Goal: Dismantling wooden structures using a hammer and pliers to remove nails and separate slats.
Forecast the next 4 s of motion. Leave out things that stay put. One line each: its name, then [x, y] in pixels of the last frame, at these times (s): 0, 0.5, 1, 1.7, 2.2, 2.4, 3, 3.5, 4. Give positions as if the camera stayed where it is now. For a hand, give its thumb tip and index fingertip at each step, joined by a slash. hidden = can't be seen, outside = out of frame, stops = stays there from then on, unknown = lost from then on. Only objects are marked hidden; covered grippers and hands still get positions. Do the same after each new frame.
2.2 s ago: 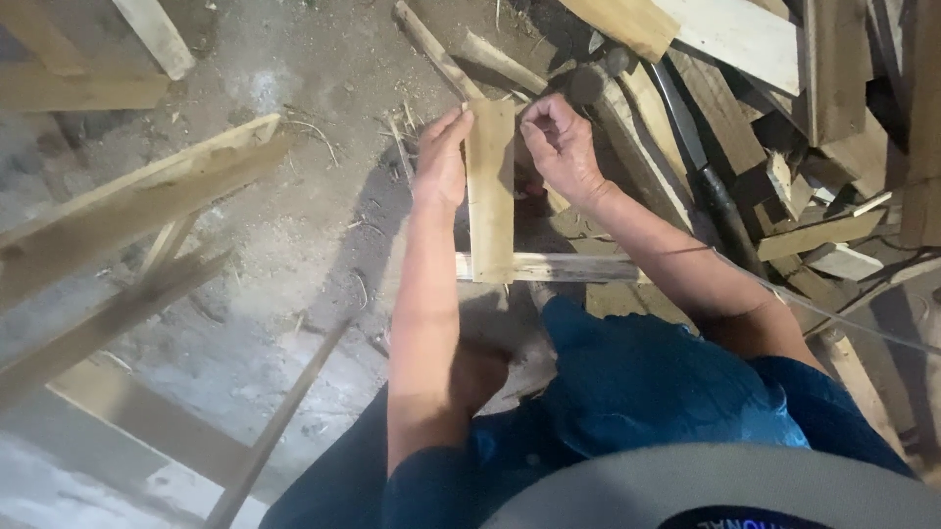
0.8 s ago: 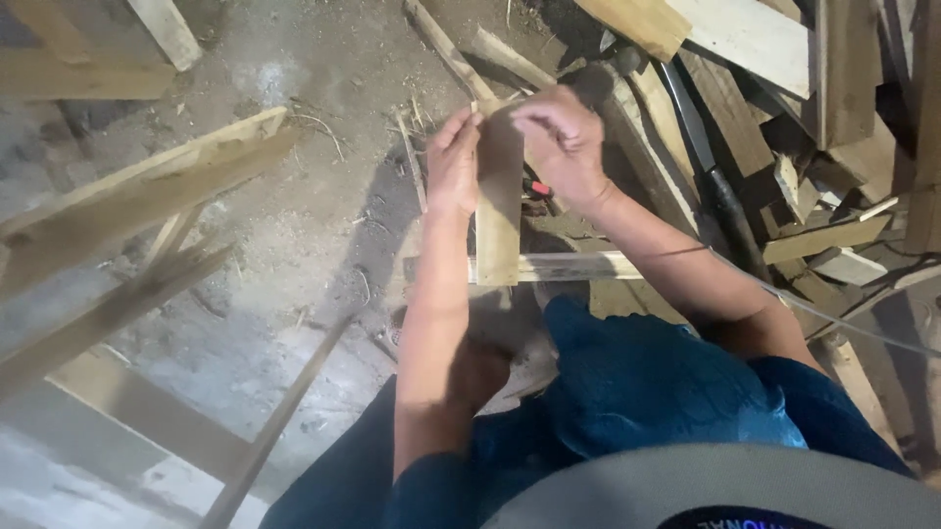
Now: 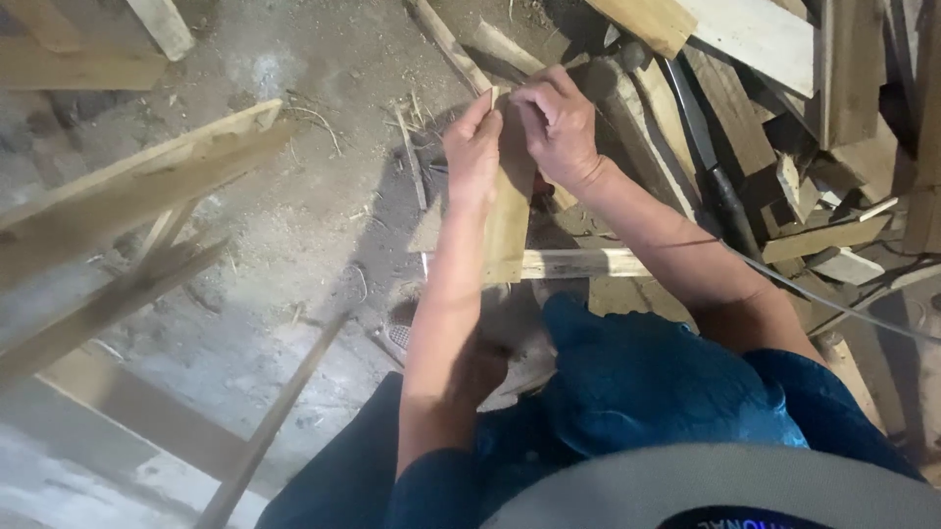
T-shaped wooden slat assembly: [507, 209] [515, 215] [518, 210] [526, 197] [494, 188] [473, 181] [472, 175] [479, 168] [476, 176]
hammer with wooden handle: [625, 129] [625, 129] [625, 129] [630, 138] [623, 151] [631, 149] [595, 138] [578, 148] [563, 171]
left hand: [497, 119]/[489, 92] [495, 141]/[493, 100] [498, 142]/[485, 94] [518, 164]/[515, 140] [493, 148]/[486, 124] [467, 138]/[468, 113] [490, 145]/[486, 118] [478, 151]/[487, 127] [495, 139]/[498, 132]
right hand: [523, 105]/[515, 99] [512, 117]/[507, 105] [526, 120]/[511, 91] [630, 170]/[651, 134] [619, 187]/[625, 169] [623, 181]/[635, 147] [595, 168]/[601, 132] [585, 174]/[591, 137] [589, 185]/[586, 156]

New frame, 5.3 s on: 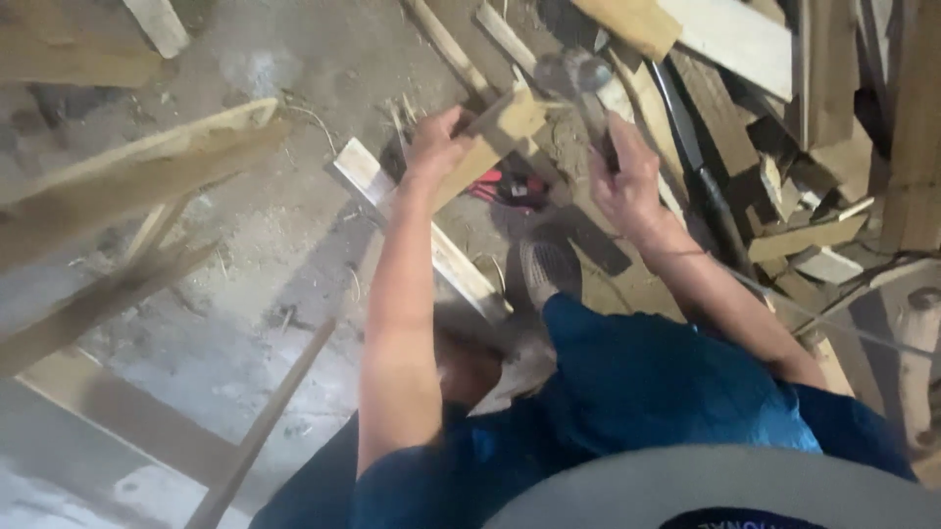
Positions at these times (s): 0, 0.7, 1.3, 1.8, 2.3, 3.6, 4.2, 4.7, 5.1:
T-shaped wooden slat assembly: [465, 170] [457, 150] [449, 236] [450, 249] [449, 248] [498, 231] [515, 238] [507, 247] [523, 240]
hammer with wooden handle: [594, 121] [609, 137] [626, 142] stops
left hand: [465, 134]/[472, 115] [481, 159]/[459, 97] [468, 212]/[430, 169] [472, 250]/[436, 189] [404, 229]/[431, 195] [504, 229]/[492, 175] [512, 246]/[505, 183] [516, 264]/[506, 195] [535, 248]/[529, 190]
right hand: [587, 144]/[600, 112] [601, 157]/[605, 147] [473, 253]/[451, 212] [449, 225]/[441, 218] [475, 212]/[464, 201] [533, 222]/[534, 221] [546, 208]/[546, 212] [538, 211]/[535, 209] [568, 218]/[560, 214]

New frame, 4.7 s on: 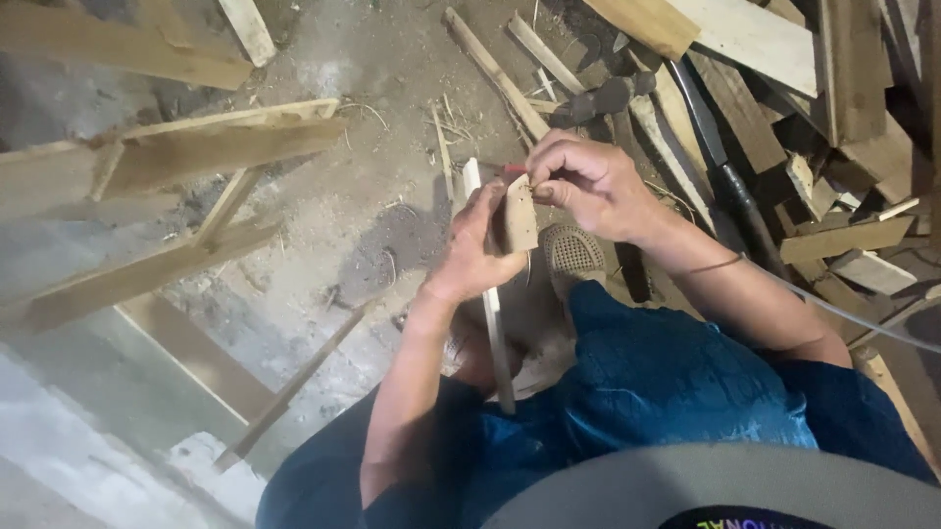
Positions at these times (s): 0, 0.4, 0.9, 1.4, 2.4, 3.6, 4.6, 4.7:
T-shaped wooden slat assembly: [512, 228] [529, 224] [528, 226] [523, 220] [493, 426] [529, 422] [554, 381] [557, 391]
left hand: [523, 248]/[513, 183] [543, 235]/[534, 180] [541, 238]/[538, 199] [554, 244]/[552, 217] [538, 441]/[552, 320] [635, 370]/[516, 332] [580, 339]/[535, 291] [590, 333]/[561, 303]
right hand: [535, 192]/[535, 193] [566, 202]/[560, 199] [572, 200]/[561, 207] [564, 163]/[567, 168] [541, 489]/[506, 491] [588, 489]/[590, 461] [590, 334]/[587, 337] [586, 335]/[577, 337]

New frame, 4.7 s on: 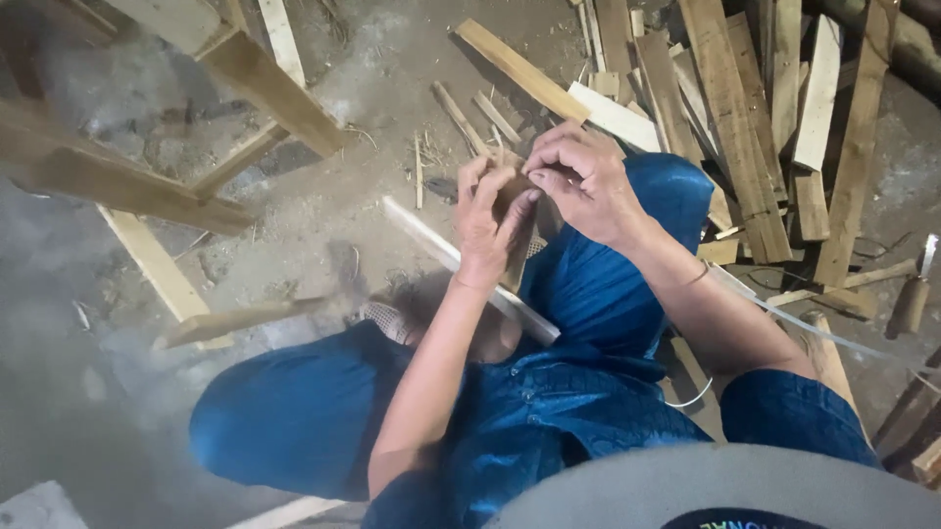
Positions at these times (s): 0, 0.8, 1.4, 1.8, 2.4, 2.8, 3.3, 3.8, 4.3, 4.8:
T-shaped wooden slat assembly: [515, 242] [505, 231] [505, 234] [516, 236] [498, 233] [471, 255] [448, 247] [427, 181] [368, 90] [367, 70]
left hand: [535, 192]/[517, 167] [518, 188]/[515, 183] [520, 189]/[524, 187] [513, 199]/[514, 193] [515, 216]/[501, 187] [472, 228]/[452, 210] [447, 223]/[450, 214] [412, 144]/[420, 135] [334, 8]/[347, 4] [304, 1]/outside
right hand: [535, 168]/[531, 168] [524, 185]/[518, 183] [536, 197]/[527, 204] [534, 216]/[542, 170] [530, 212]/[521, 208] [491, 220]/[477, 207] [471, 226]/[461, 211] [445, 143]/[442, 153] [379, 6]/[395, 28] outside

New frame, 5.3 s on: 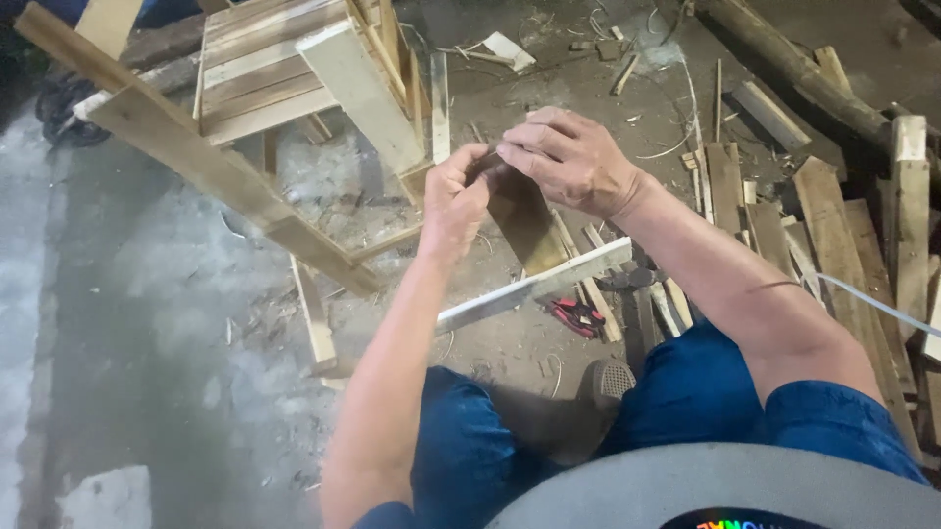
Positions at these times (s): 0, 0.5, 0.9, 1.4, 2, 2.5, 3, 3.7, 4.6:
T-shaped wooden slat assembly: [523, 217] [489, 226] [480, 235] [470, 246] [462, 237] [455, 246] [466, 239] [490, 225] [476, 243]
small metal nail: hidden hidden hidden hidden [433, 134] [432, 153] [457, 147] [476, 140] hidden
left hand: [503, 167]/[506, 158] [463, 189]/[460, 157] [466, 182]/[461, 172] [459, 183]/[457, 179] [457, 184]/[457, 180] [448, 200]/[441, 182] [465, 208]/[462, 176] [458, 208]/[432, 198] [449, 184]/[422, 176]
right hand: [518, 150]/[500, 149] [473, 146]/[467, 149] [456, 146]/[447, 145] [441, 129]/[440, 137] [442, 122]/[441, 125] [449, 168]/[438, 158] [459, 139]/[465, 156] [487, 149]/[485, 154] [486, 229]/[476, 217]

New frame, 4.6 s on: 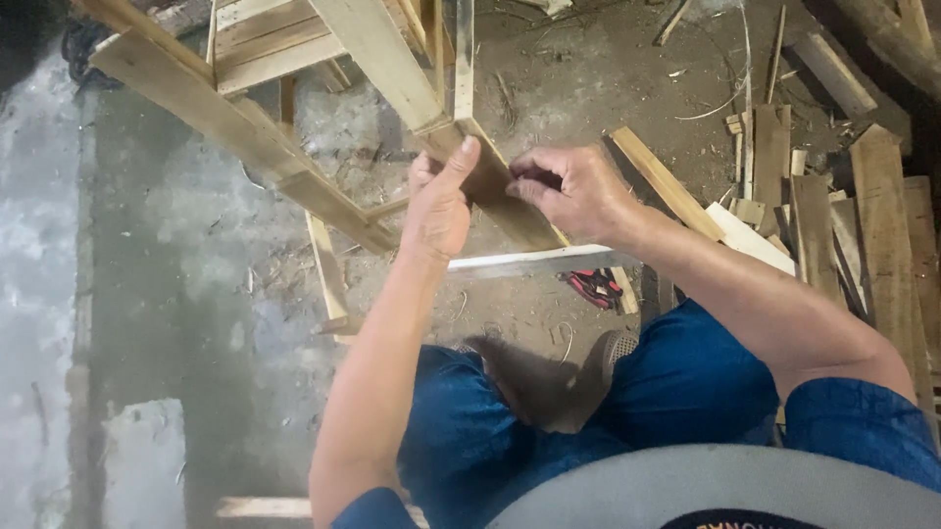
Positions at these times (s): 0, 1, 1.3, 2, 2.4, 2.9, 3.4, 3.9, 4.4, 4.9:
T-shaped wooden slat assembly: [503, 203] [502, 235] [506, 230] [492, 225] [498, 229] [498, 208] [502, 206] [501, 213] [503, 216] [499, 221]
left hand: [478, 136]/[449, 125] [490, 162]/[488, 150] [503, 174]/[506, 160] [482, 170]/[493, 168] [487, 178]/[499, 165] [502, 183]/[505, 170] [500, 178]/[506, 183] [513, 193]/[514, 180] [525, 197]/[520, 177] [532, 200]/[522, 180]
right hand: [514, 188]/[504, 174] [545, 167]/[533, 138] [542, 152]/[532, 153] [539, 155]/[534, 147] [532, 163]/[529, 162] [517, 171]/[524, 170] [519, 170]/[524, 171] [533, 184]/[526, 172] [532, 190]/[533, 180] [528, 196]/[526, 187]

